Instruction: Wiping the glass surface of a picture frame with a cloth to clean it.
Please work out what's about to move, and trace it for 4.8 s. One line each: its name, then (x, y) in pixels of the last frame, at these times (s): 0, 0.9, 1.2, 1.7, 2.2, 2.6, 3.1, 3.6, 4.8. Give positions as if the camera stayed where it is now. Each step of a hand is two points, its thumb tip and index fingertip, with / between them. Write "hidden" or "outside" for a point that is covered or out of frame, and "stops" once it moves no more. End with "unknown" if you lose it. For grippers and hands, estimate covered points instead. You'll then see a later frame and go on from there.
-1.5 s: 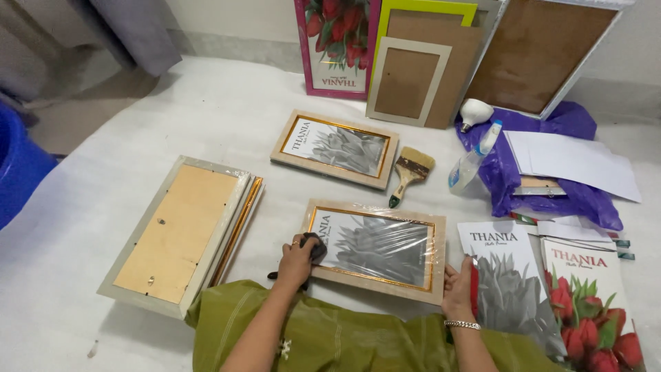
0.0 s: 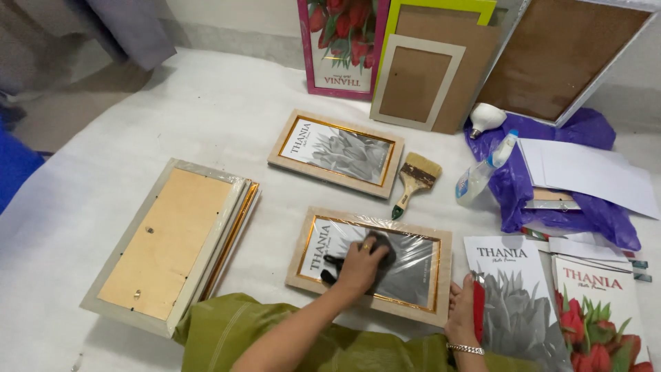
dark cleaning cloth: (379, 251) (415, 283) (431, 232) (435, 260) (432, 298) (300, 266) (439, 284) (325, 238) (446, 243)
left hand: (378, 260)/(386, 248) (409, 295)/(421, 288) (432, 241)/(440, 229) (429, 272)/(445, 260) (422, 314)/(439, 306) (297, 278)/(302, 260) (437, 299)/(448, 281) (327, 252)/(330, 231) (450, 255)/(456, 244)

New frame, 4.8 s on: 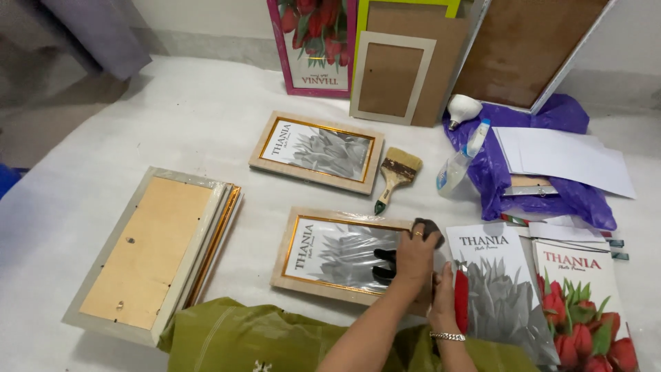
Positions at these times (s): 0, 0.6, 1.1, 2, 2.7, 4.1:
dark cleaning cloth: (426, 232) (293, 247) (412, 302) (257, 265) (240, 266) (240, 266)
beige picture frame with gold trim: (354, 259) (356, 260) (354, 261) (360, 261) (355, 262) (344, 304)
left hand: (431, 245)/(436, 233) (295, 262)/(296, 239) (412, 311)/(422, 299) (275, 269)/(263, 245) (258, 247)/(278, 239) (241, 301)/(247, 291)
right hand: (451, 264)/(420, 268) (451, 267)/(425, 268) (450, 271)/(420, 275) (433, 281)/(429, 273) (435, 291)/(436, 279) (436, 317)/(440, 308)

